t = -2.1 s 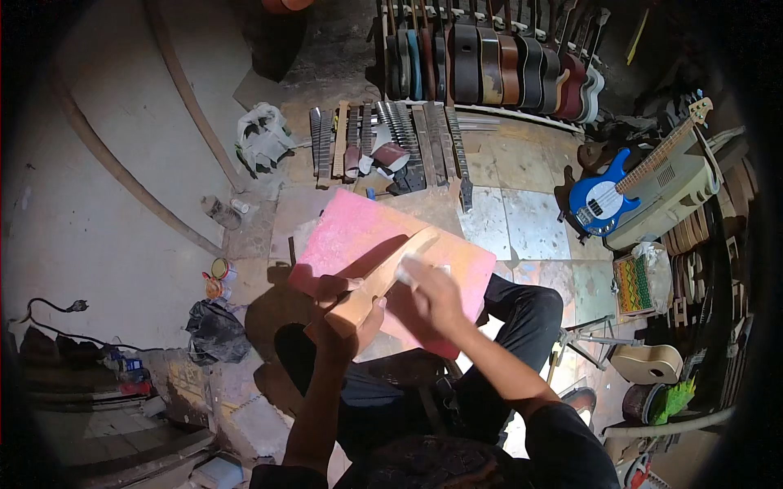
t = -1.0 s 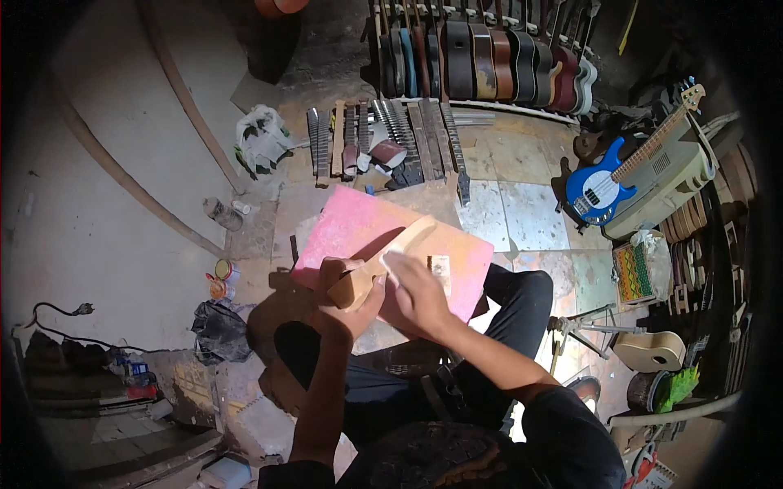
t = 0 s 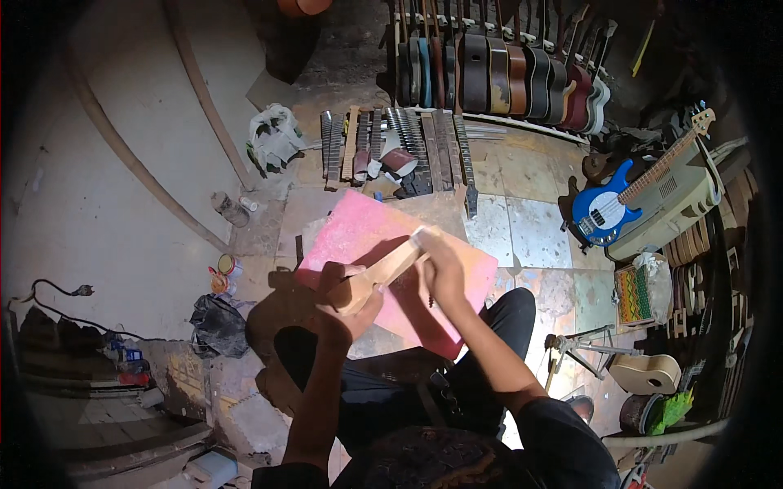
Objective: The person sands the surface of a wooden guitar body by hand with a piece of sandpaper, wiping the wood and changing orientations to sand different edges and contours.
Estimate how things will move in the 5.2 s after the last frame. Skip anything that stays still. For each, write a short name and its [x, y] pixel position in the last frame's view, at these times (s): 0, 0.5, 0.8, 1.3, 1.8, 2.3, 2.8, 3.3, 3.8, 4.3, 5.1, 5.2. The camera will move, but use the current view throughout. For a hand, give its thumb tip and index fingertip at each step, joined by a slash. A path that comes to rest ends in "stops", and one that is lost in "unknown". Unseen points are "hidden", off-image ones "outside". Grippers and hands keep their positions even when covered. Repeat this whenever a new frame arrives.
unfinished wooden guitar body: [378, 271] [381, 273] [377, 272] [383, 272] [385, 277] [377, 277] [386, 272] [388, 287] [391, 294] stops
piece of sandpaper: [418, 235] [401, 255] [393, 264] [409, 245] [425, 239] [399, 258] [426, 280] [441, 278] [422, 308] [405, 293] [433, 269] [437, 260]
left hand: [379, 287]/[356, 274] [380, 290]/[359, 276] [376, 288]/[356, 276] [379, 288]/[359, 275] [389, 293]/[367, 281] [376, 295]/[354, 283] [385, 289]/[361, 276] [392, 305]/[371, 290] [399, 314]/[379, 298] [426, 344]/[402, 329] [421, 339]/[398, 324] [426, 337]/[403, 323]
right hand: [427, 258]/[419, 235] [414, 273]/[405, 255] [411, 284]/[399, 263] [419, 271]/[412, 248] [431, 261]/[425, 236] [418, 276]/[407, 255] [421, 278]/[415, 244] [449, 278]/[438, 243] [432, 310]/[414, 271] [427, 315]/[403, 299] [447, 287]/[435, 265] [448, 284]/[436, 262]

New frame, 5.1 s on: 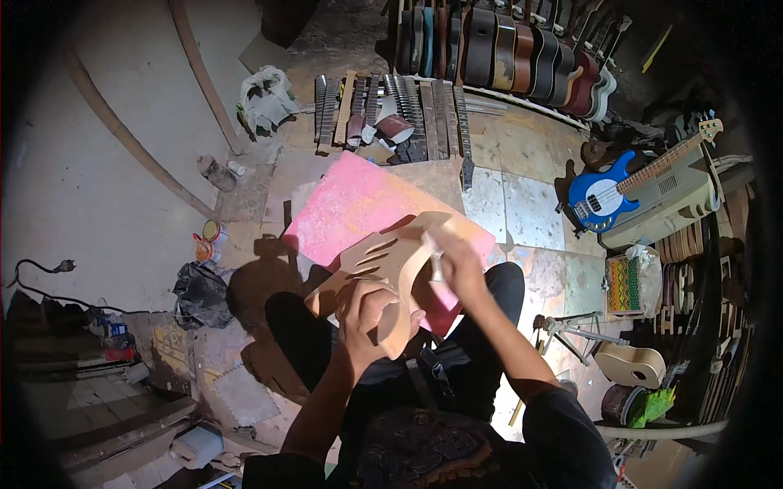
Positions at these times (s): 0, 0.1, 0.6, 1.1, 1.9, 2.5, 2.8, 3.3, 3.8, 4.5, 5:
unfinished wooden guitar body: [389, 269] [393, 266] [390, 257] [386, 256] [385, 251] [372, 233] [366, 225] [384, 234] [383, 240] [384, 244] [381, 237]
piece of sandpaper: [431, 240] [436, 230] [405, 263] [398, 250] [408, 236] [387, 228] [377, 228] [412, 211] [432, 202] [415, 212] [440, 234]
left hand: [418, 314]/[396, 296] [424, 312]/[401, 295] [404, 291]/[381, 275] [398, 284]/[374, 270] [387, 274]/[366, 261] [369, 247]/[346, 234] [355, 242]/[335, 231] [377, 251]/[356, 239] [377, 262]/[357, 248] [384, 263]/[360, 246] [376, 255]/[351, 239]
right hand: [444, 260]/[433, 235] [446, 256]/[434, 232] [422, 283]/[410, 256] [411, 280]/[397, 258] [420, 261]/[410, 235] [390, 259]/[385, 228] [383, 265]/[375, 231] [420, 236]/[411, 211] [439, 222]/[434, 199] [424, 241]/[416, 213] [446, 232]/[438, 200]

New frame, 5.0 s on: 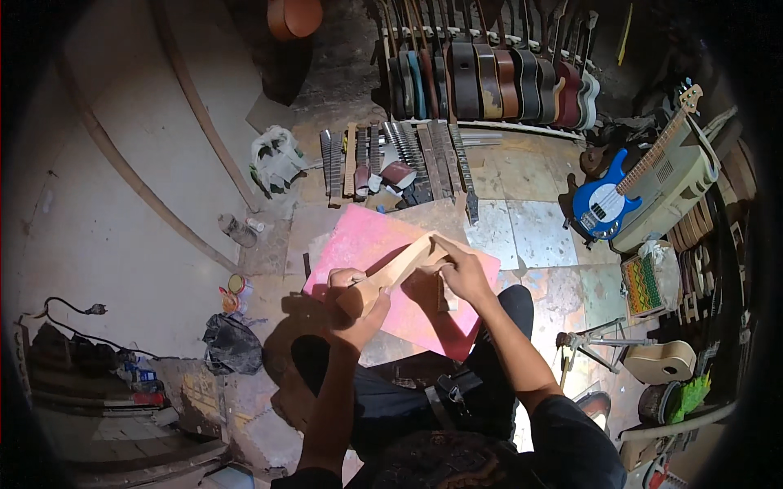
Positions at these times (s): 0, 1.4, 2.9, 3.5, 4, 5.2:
unfinished wooden guitar body: [387, 275] [355, 288] [359, 247] [396, 281] [419, 281] [384, 290]
piece of sandpaper: [445, 268] [464, 280] [454, 310] [477, 311] [468, 299] [376, 259]
left hand: [384, 291]/[360, 279] [304, 258]/[284, 247] [348, 259]/[324, 245] [364, 297]/[346, 276] [387, 287]/[380, 256] [378, 263]/[370, 249]
right hand: [450, 265]/[439, 237] [457, 291]/[457, 271] [449, 324]/[459, 303] [490, 287]/[460, 295] [477, 298]/[455, 281] [388, 276]/[394, 260]

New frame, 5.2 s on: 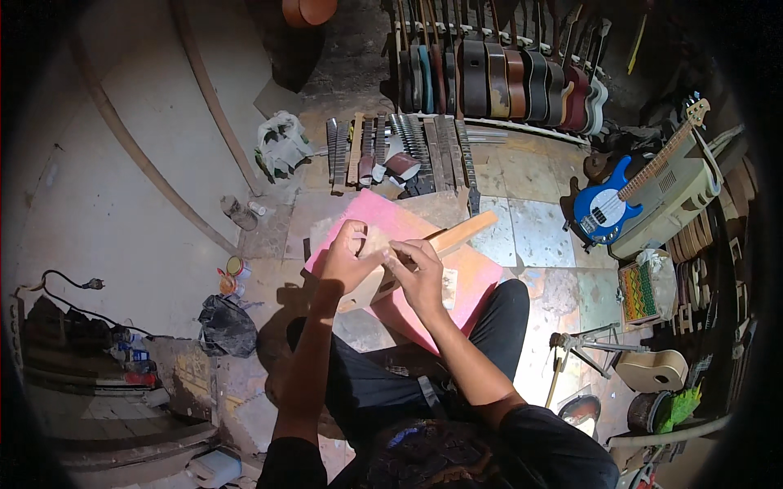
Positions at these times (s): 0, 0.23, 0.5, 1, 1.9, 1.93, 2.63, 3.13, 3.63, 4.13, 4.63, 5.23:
unfinished wooden guitar body: [389, 271] [389, 271] [389, 271] [389, 271] [389, 271] [389, 271] [389, 271] [413, 252] [414, 250] [414, 250] [417, 246] [414, 240]
piece of sandpaper: [374, 243] [370, 241] [367, 238] [371, 234] [364, 231] [364, 231] [376, 231] [492, 251] [462, 229] [433, 242] [480, 208] [472, 202]
left hand: [376, 247]/[370, 233] [376, 249]/[367, 233] [372, 245]/[364, 233] [371, 241]/[361, 230] [360, 232]/[354, 223] [360, 231]/[354, 222] [370, 249]/[358, 231] [400, 267]/[385, 236] [396, 273]/[379, 256] [390, 268]/[375, 251] [386, 264]/[372, 247] [380, 259]/[366, 242]
right hand: [386, 261]/[392, 245] [386, 260]/[390, 245] [385, 252]/[387, 242] [386, 245]/[389, 241] [381, 232]/[384, 228] [382, 231]/[384, 227] [395, 216]/[394, 221] [478, 255]/[487, 237] [466, 249]/[458, 227] [424, 262]/[427, 246] [476, 226]/[475, 200] [465, 229]/[464, 200]

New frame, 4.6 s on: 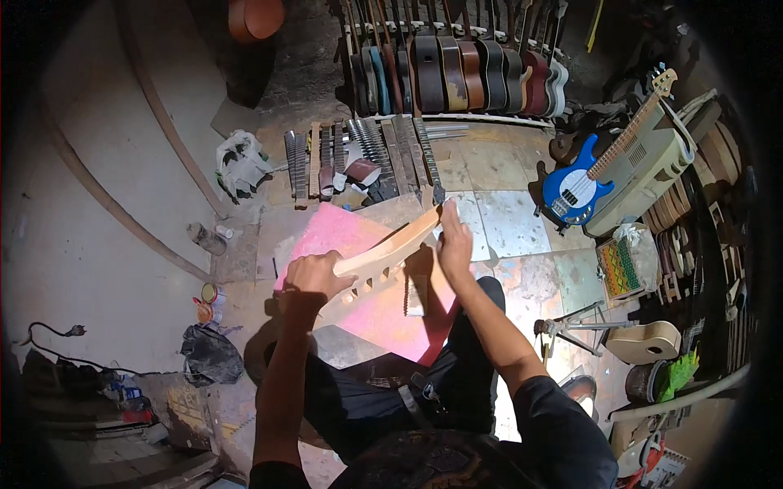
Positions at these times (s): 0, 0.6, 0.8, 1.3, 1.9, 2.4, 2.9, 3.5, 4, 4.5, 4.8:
piece of sandpaper: [445, 210] [438, 203] [401, 234] [420, 224] [422, 237] [444, 220] [431, 234] [430, 239] [402, 259] [415, 244] [404, 252]
left hand: [354, 279]/[337, 263] [347, 274]/[331, 258] [343, 268]/[327, 253] [356, 280]/[339, 266] [367, 286]/[349, 274] [365, 286]/[346, 275] [367, 285]/[348, 275] [369, 292]/[351, 281] stops
right hand: [444, 228]/[439, 203] [433, 232]/[429, 203] [416, 246]/[408, 224] [430, 244]/[418, 223] [435, 255]/[424, 237] [452, 240]/[440, 216] [452, 246]/[438, 227] [446, 253]/[433, 233] [419, 273]/[404, 253] [428, 256]/[416, 246] [416, 266]/[401, 249]

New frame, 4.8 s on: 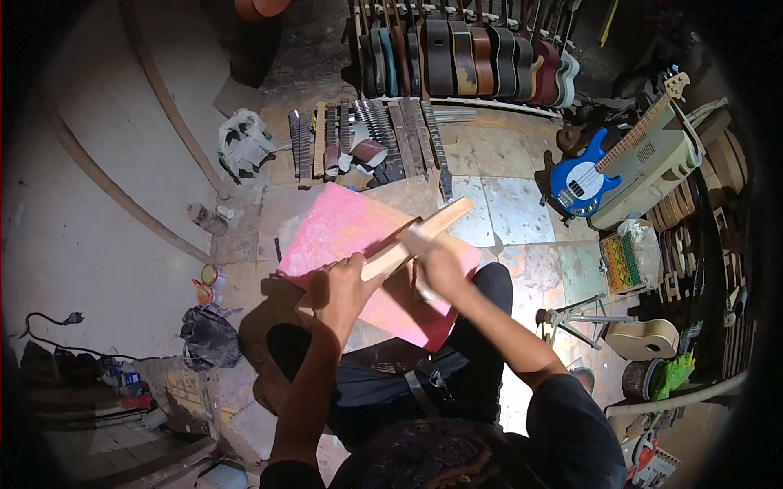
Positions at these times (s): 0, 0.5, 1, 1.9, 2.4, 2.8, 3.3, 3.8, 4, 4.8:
piece of sandpaper: [412, 235] [427, 226] [423, 234] [431, 229] [441, 221] [457, 209] [453, 213] [425, 235] [441, 223] [442, 212]
right hand: [424, 249]/[410, 232] [439, 250]/[425, 225] [441, 253]/[426, 229] [441, 257]/[429, 235] [448, 243]/[438, 223] [458, 233]/[449, 213] [457, 234]/[446, 215] [438, 251]/[426, 234] [451, 240]/[441, 218] [449, 232]/[442, 214]

